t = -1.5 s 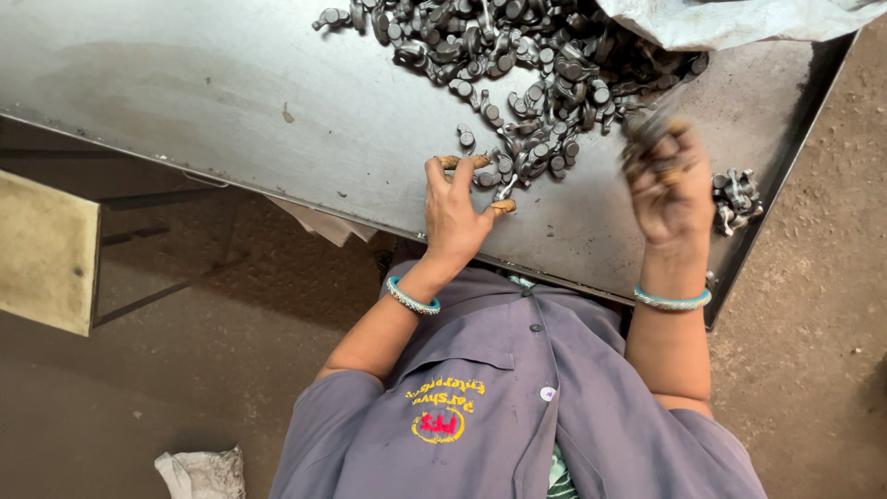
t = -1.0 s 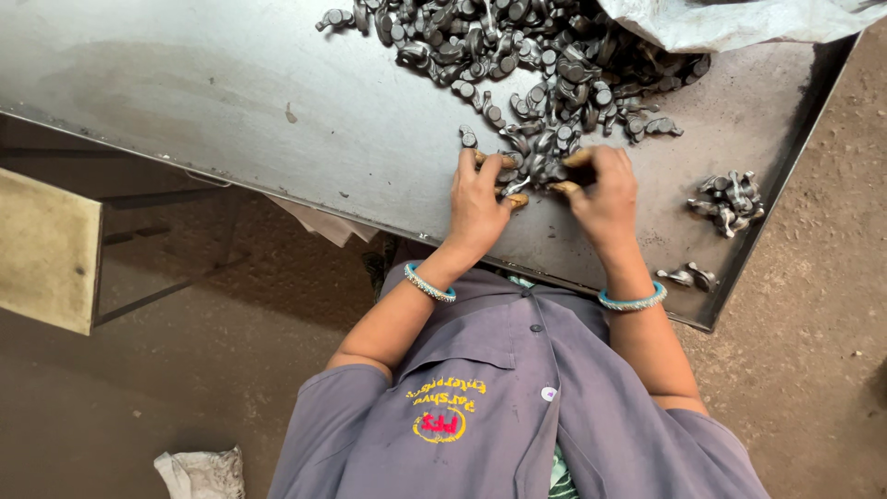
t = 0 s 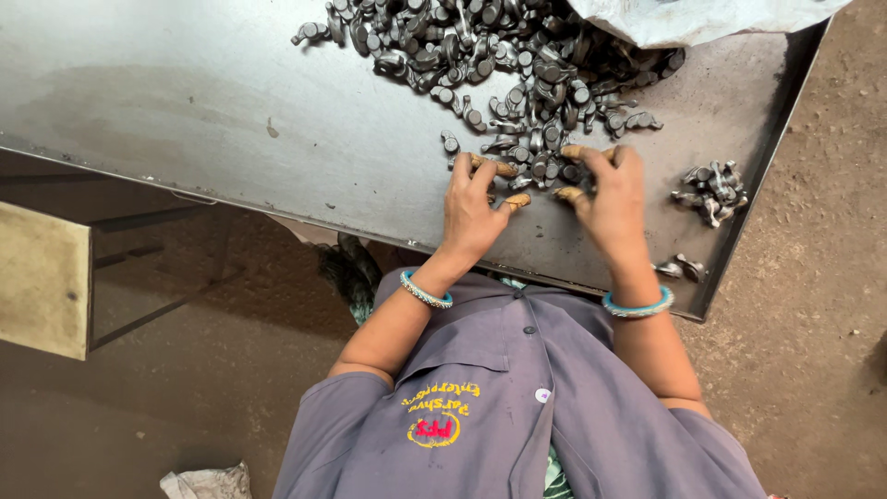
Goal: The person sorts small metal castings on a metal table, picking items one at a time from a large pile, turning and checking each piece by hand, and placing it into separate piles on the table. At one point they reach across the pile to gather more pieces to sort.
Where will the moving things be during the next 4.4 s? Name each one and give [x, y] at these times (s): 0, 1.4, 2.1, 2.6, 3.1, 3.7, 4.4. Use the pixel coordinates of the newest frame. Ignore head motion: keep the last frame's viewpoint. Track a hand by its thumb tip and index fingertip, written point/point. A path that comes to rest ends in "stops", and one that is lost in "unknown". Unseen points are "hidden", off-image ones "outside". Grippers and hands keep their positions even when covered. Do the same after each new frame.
small metal casting: [572, 172] [583, 213] [640, 186] hidden hidden hidden hidden
small metal casting: hidden [568, 161] [568, 161] [568, 161] [596, 178] [589, 213] hidden
left hand: [519, 198]/[506, 174] [575, 209]/[579, 190] [543, 204]/[538, 166] [517, 204]/[508, 169] [530, 203]/[522, 173] stops
right hand: [564, 193]/[576, 156] [599, 211]/[588, 196] [651, 178]/[664, 173] [614, 169]/[633, 155] [590, 187]/[612, 165] [602, 213]/[583, 198] [586, 221]/[588, 194]

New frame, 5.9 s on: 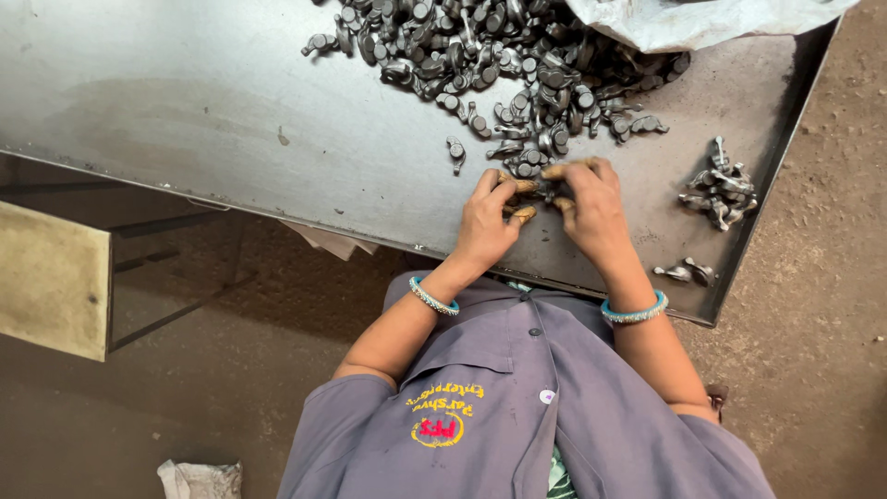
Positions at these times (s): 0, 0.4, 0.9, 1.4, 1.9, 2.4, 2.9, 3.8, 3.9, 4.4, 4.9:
small metal casting: [552, 189] [605, 210] [647, 187] [766, 152] [779, 159] stops
small metal casting: hidden [563, 211] [544, 206] [549, 206] [577, 187] [561, 199] [561, 224] hidden hidden hidden hidden
small metal casting: hidden hidden hidden hidden hidden hidden hidden [555, 197] [564, 192] [552, 216] hidden
left hand: [525, 211]/[520, 186] [537, 223]/[543, 195] [531, 214]/[530, 187] [504, 188]/[517, 146] [520, 196]/[529, 160] [549, 215]/[531, 170] [530, 194]/[517, 163] [511, 192]/[501, 159] [514, 193]/[506, 159] [508, 196]/[506, 160] [513, 179]/[515, 148]
right hand: [563, 200]/[553, 172] [576, 222]/[608, 190] [620, 191]/[651, 174] [672, 168]/[687, 161] [579, 197]/[596, 181] [572, 196]/[580, 181] [561, 208]/[568, 206] [570, 209]/[573, 187] [570, 202]/[579, 182] [561, 221]/[563, 199] [533, 214]/[553, 185]

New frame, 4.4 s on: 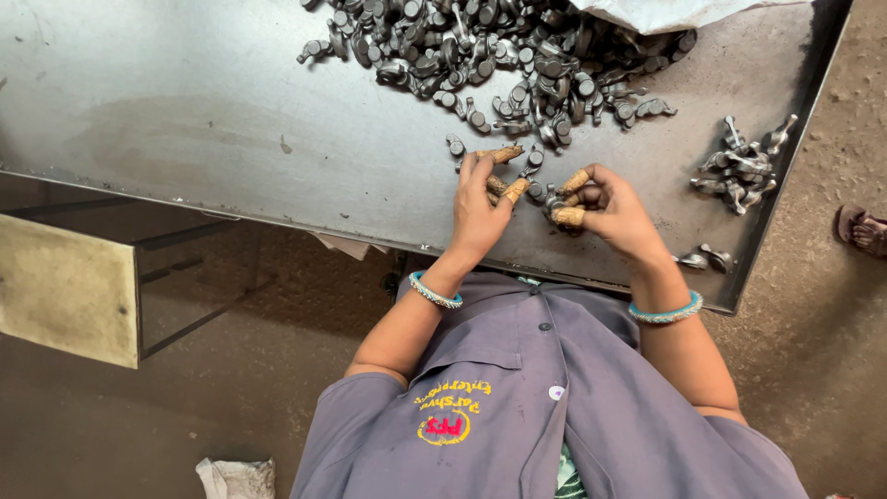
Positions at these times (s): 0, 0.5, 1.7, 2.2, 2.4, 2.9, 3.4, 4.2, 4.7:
small metal casting: [535, 159] [535, 159] [532, 173] [571, 187] [565, 190] [568, 112] hidden hidden hidden
small metal casting: hidden hidden hidden hidden hidden hidden [525, 155] [583, 194] [603, 165]
right hand: [566, 212]/[567, 190] [536, 207]/[554, 176] [560, 188]/[557, 153] [589, 181]/[577, 166] [586, 188]/[564, 177] [552, 127]/[556, 90] [535, 165]/[528, 145] [595, 198]/[583, 181] [609, 167]/[615, 137]

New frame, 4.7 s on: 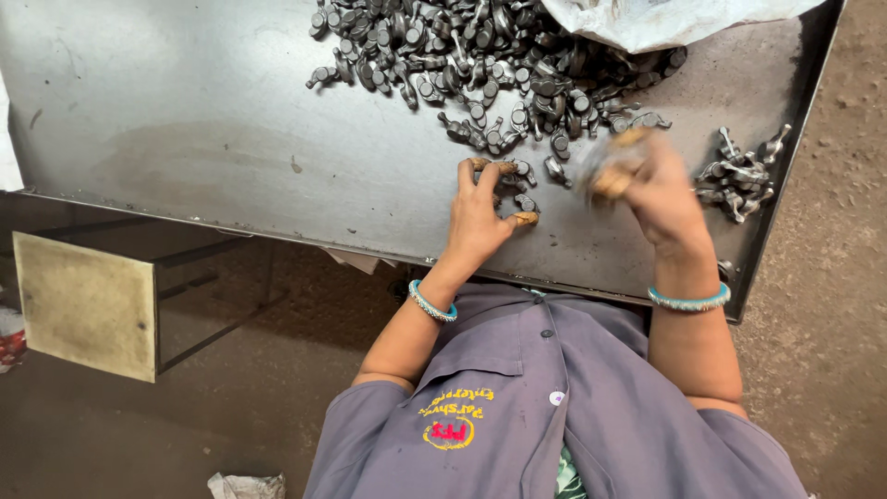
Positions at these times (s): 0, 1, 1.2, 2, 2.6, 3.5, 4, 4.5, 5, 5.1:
small metal casting: [525, 205] [584, 204] [576, 213] hidden hidden hidden hidden hidden hidden hidden
small metal casting: hidden hidden hidden [528, 208] [573, 204] hidden hidden hidden hidden hidden
small metal casting: hidden hidden hidden hidden hidden [547, 172] [600, 171] [594, 177] [582, 182] [583, 188]
left hand: [522, 216]/[507, 168] [557, 214]/[560, 187] [553, 215]/[558, 200] [508, 184]/[499, 164] [555, 202]/[556, 191] [521, 164]/[522, 142] [580, 196]/[570, 148] [580, 191]/[577, 171] [561, 180]/[561, 172] [561, 179]/[562, 175]
right hand: [605, 179]/[610, 150] [600, 213]/[614, 185] [588, 216]/[589, 201] [534, 213]/[533, 200] [591, 201]/[590, 183] [535, 186]/[556, 156] [618, 163]/[636, 148] [617, 172]/[630, 156] [600, 179]/[597, 167] [596, 180]/[589, 174]

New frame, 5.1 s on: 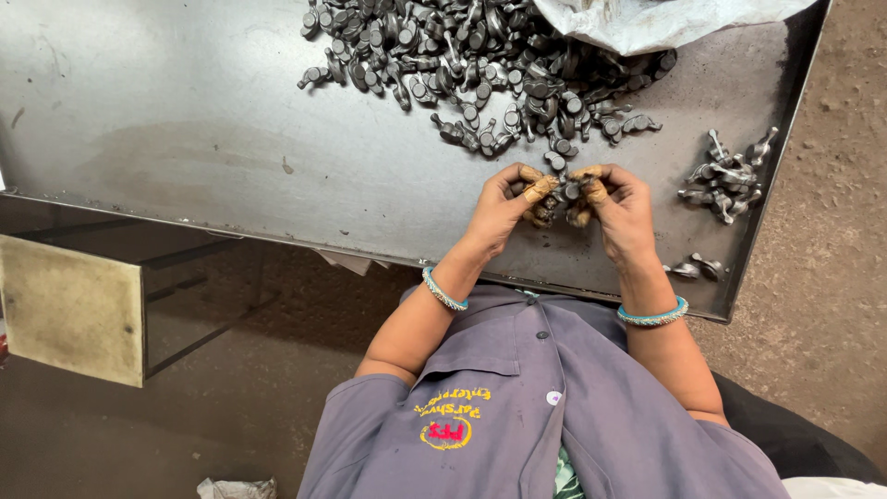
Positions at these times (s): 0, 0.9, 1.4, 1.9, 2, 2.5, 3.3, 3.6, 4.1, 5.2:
small metal casting: hidden [551, 167] [576, 187] [572, 212] [565, 210] hidden hidden hidden hidden hidden
small metal casting: hidden hidden hidden hidden hidden [576, 161] [613, 193] [667, 71] hidden hidden
small metal casting: hidden hidden hidden hidden hidden hidden [556, 165] [556, 165] [577, 175] hidden
small metal casting: hidden hidden hidden hidden hidden hidden hidden hidden [527, 174] [547, 177]
left hand: [550, 180]/[551, 177] [498, 163]/[480, 126] [551, 209]/[555, 176] [545, 209]/[549, 193] [540, 205]/[540, 186] [528, 198]/[527, 142] [543, 188]/[538, 146] [542, 189]/[534, 149] [524, 190]/[520, 155] [531, 178]/[533, 161]
right hand: [584, 181]/[577, 175] [562, 177]/[556, 166] [593, 184]/[601, 171] [580, 202]/[583, 196] [580, 198]/[586, 189] [567, 181]/[573, 153] [619, 183]/[605, 175] [615, 156]/[632, 122] [573, 190]/[579, 171] [605, 134]/[615, 96]

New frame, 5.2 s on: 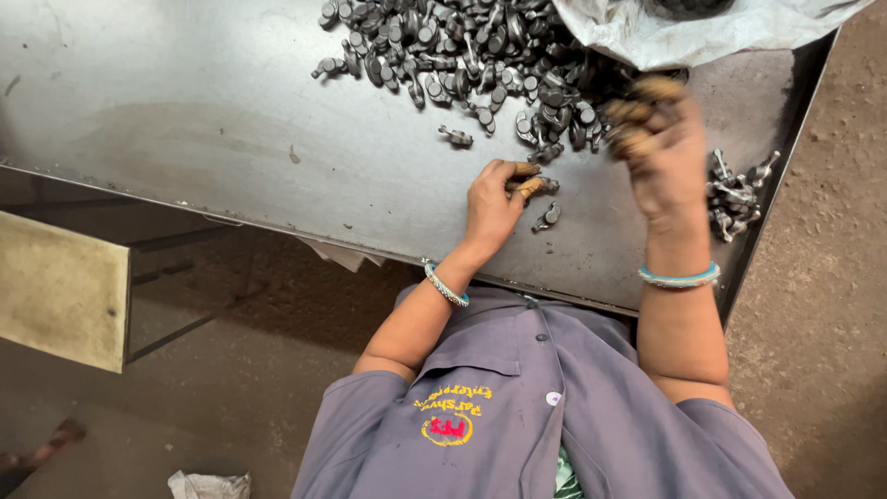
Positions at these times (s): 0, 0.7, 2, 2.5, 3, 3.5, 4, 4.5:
small metal casting: [547, 218] [547, 218] [547, 204] [555, 209] [550, 215] [592, 218] [617, 213] hidden
small metal casting: [542, 186] [547, 173] [571, 184] [578, 189] hidden hidden hidden hidden
left hand: [527, 186]/[529, 169] [526, 174]/[528, 160] [557, 167]/[558, 165] [564, 173]/[568, 170] [477, 144]/[451, 106] [555, 163]/[544, 78] [548, 159]/[568, 100] [549, 211]/[560, 187]
right hand: [601, 147]/[612, 110] [569, 166]/[592, 152] [588, 176]/[586, 167] [594, 173]/[594, 174] [555, 224]/[556, 189] [606, 220]/[610, 197] [632, 207]/[601, 195] [635, 125]/[648, 105]

